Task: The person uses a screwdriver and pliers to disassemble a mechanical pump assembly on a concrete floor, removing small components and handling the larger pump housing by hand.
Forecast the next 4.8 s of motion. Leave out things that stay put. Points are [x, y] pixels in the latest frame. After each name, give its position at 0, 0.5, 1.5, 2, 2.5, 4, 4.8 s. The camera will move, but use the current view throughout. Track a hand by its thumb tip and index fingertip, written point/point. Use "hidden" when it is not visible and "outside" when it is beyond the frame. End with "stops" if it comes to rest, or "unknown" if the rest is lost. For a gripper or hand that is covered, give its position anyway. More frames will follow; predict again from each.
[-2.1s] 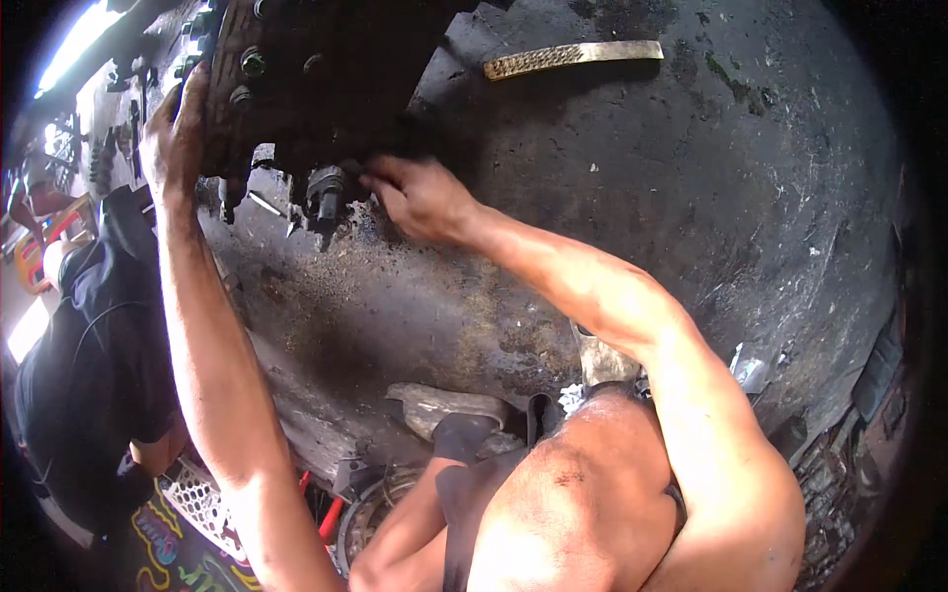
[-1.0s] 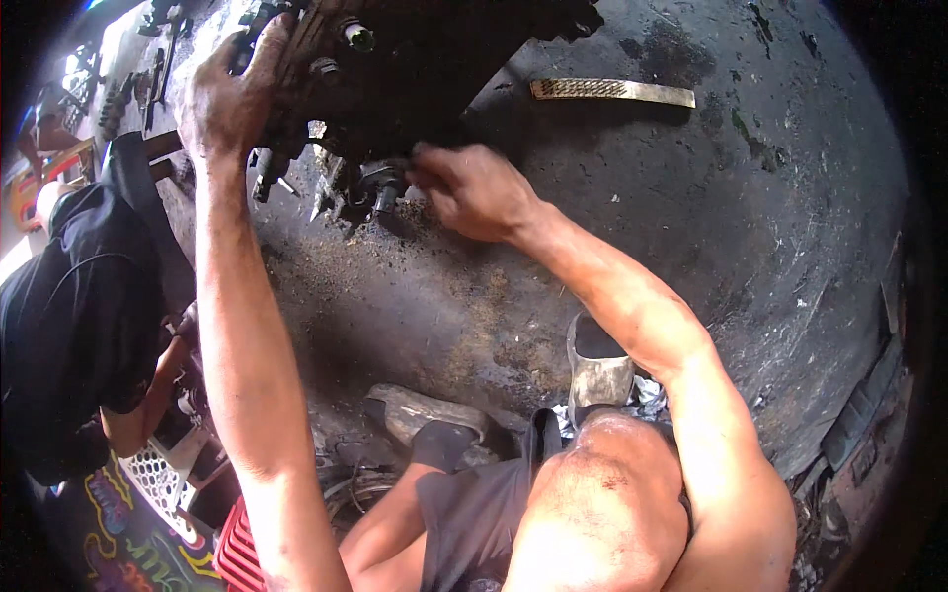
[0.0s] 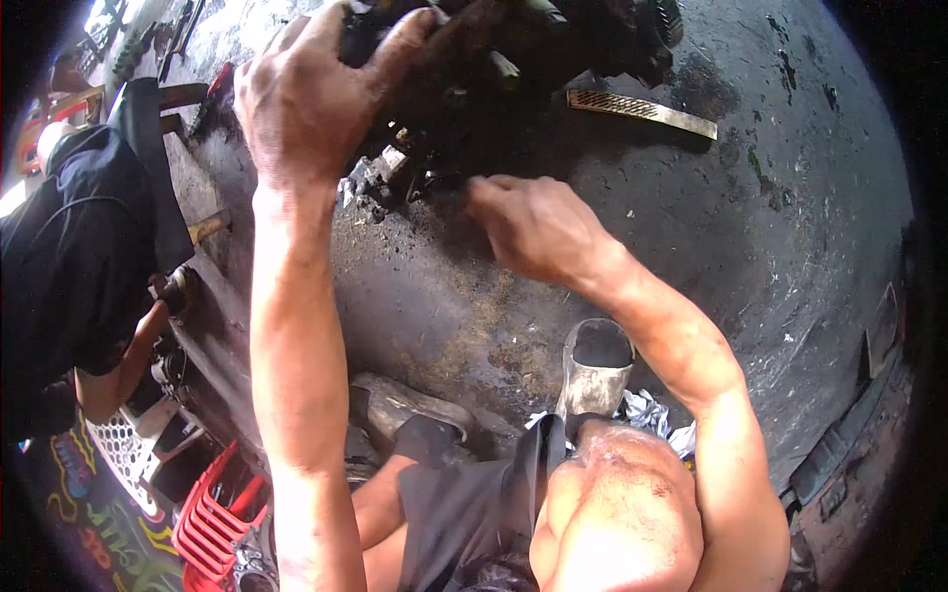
greasy metal pump assembly with gear: [467, 71] [451, 96] [438, 110] [412, 119] [433, 116] [451, 110] [490, 85]
red-handled flat-blade tool: [462, 198] [507, 192] [520, 170] [491, 214] [485, 195] [489, 218] [490, 261]
left hand: [427, 19]/[353, 7] [445, 16]/[370, 18] [451, 18]/[381, 1] [416, 34]/[352, 13] [434, 24]/[368, 7] [443, 31]/outside [458, 54]/[400, 7]
right hand: [494, 201]/[485, 182] [542, 217]/[526, 191] [534, 191]/[525, 164] [517, 235]/[481, 211] [525, 204]/[489, 190] [490, 222]/[489, 219] [488, 266]/[498, 252]

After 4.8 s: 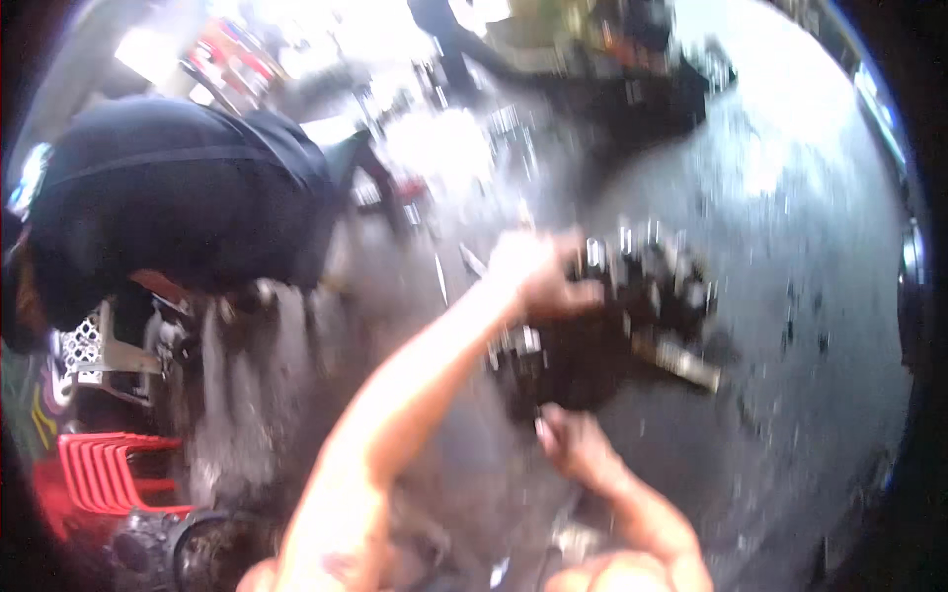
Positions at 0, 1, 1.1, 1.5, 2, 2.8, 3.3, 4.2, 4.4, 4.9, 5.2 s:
greasy metal pump assembly with gear: [600, 318] [594, 304] [598, 305] [597, 304] [584, 316] [592, 314] [598, 303] [600, 299] stops
red-handled flat-blade tool: [544, 426] [599, 403] [607, 391] [580, 369] [577, 358] [535, 449] [538, 446] [632, 423] [706, 327] [714, 276] [709, 283]
left hand: [594, 294]/[573, 244] [602, 264]/[558, 237] [603, 265]/[561, 237] [607, 259]/[560, 232] [612, 254]/[575, 248] [604, 252]/[564, 230] [594, 258]/[565, 233] [571, 217]/[553, 211] [576, 224]/[549, 209] [583, 227]/[563, 220] [585, 227]/[565, 222]
right hand: [542, 428]/[550, 422] [595, 420]/[599, 393] [603, 407]/[609, 380] [571, 388]/[576, 368] [585, 373]/[584, 354] [540, 462]/[540, 444] [545, 457]/[548, 441] [628, 439]/[630, 412] [715, 343]/[712, 316] [690, 255]/[696, 250] [687, 262]/[699, 271]

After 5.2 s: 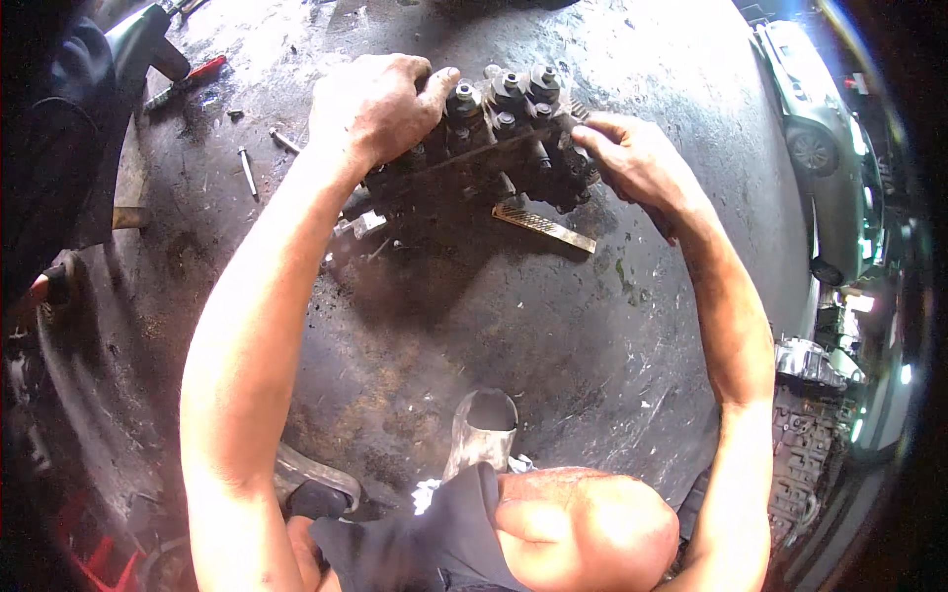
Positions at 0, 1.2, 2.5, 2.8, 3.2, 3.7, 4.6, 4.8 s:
red-handled flat-blade tool: [607, 148] [606, 146] [600, 157] [597, 155] [595, 155] [574, 153] [537, 162] [540, 168]
right hand: [582, 122]/[590, 135] [579, 124]/[581, 123] [578, 130]/[578, 138] [569, 137]/[576, 137] [581, 124]/[584, 122] [563, 144]/[572, 138] [554, 179]/[543, 140] [544, 178]/[530, 143]

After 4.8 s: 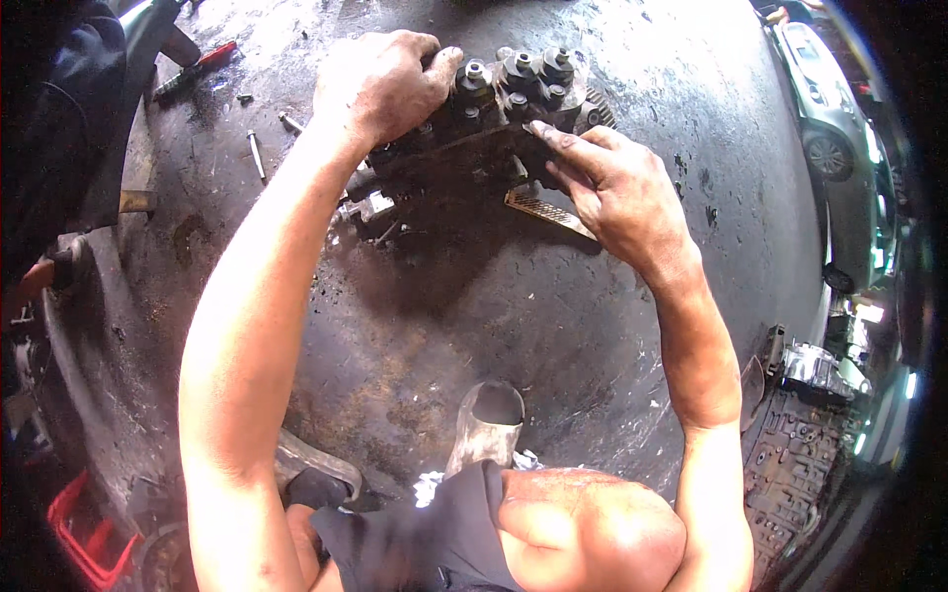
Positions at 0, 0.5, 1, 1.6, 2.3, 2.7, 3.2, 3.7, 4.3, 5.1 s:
red-handled flat-blade tool: [555, 152] [581, 140] [564, 145] [566, 145] [563, 141] [539, 189] [531, 288] [546, 177] [545, 192] [558, 167]
left hand: [460, 53]/[430, 45] [461, 53]/[432, 45] [460, 53]/[431, 45] [459, 52]/[429, 46] [454, 52]/[427, 48] [442, 34]/[423, 34] [237, 256]/[234, 243] [246, 286]/[225, 267] stops
right hand: [559, 162]/[546, 127] [577, 145]/[560, 117] [565, 146]/[560, 121] [562, 144]/[555, 117] [553, 159]/[546, 134] [545, 198]/[536, 169] [540, 313]/[525, 256] [553, 204]/[538, 144] [544, 221]/[531, 163] [541, 207]/[534, 160]

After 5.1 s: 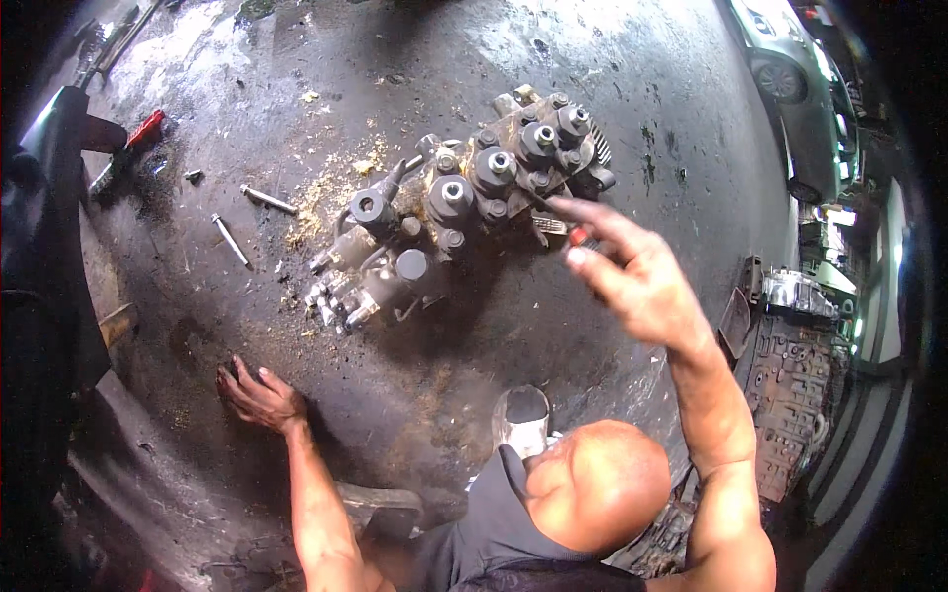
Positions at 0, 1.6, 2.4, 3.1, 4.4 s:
red-handled flat-blade tool: [573, 231] [532, 253] [525, 249] [532, 242] [537, 254]
right hand: [564, 276]/[547, 222] [532, 275]/[512, 219] [524, 282]/[502, 226] [532, 262]/[515, 208] [549, 290]/[527, 238]

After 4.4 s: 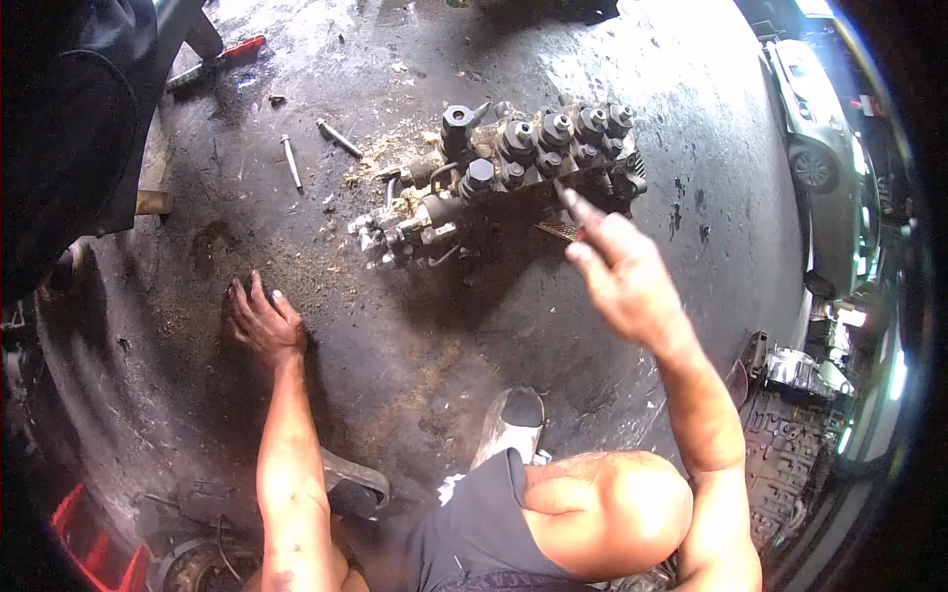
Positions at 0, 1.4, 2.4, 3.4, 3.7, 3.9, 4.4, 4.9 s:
red-handled flat-blade tool: [576, 222] [603, 197] [539, 227] [539, 237] [542, 237] [544, 220] [537, 226] [555, 217]
right hand: [581, 259]/[570, 205] [608, 214]/[593, 167] [545, 248]/[524, 197] [549, 249]/[528, 204] [550, 251]/[526, 203] [549, 242]/[529, 193] stops

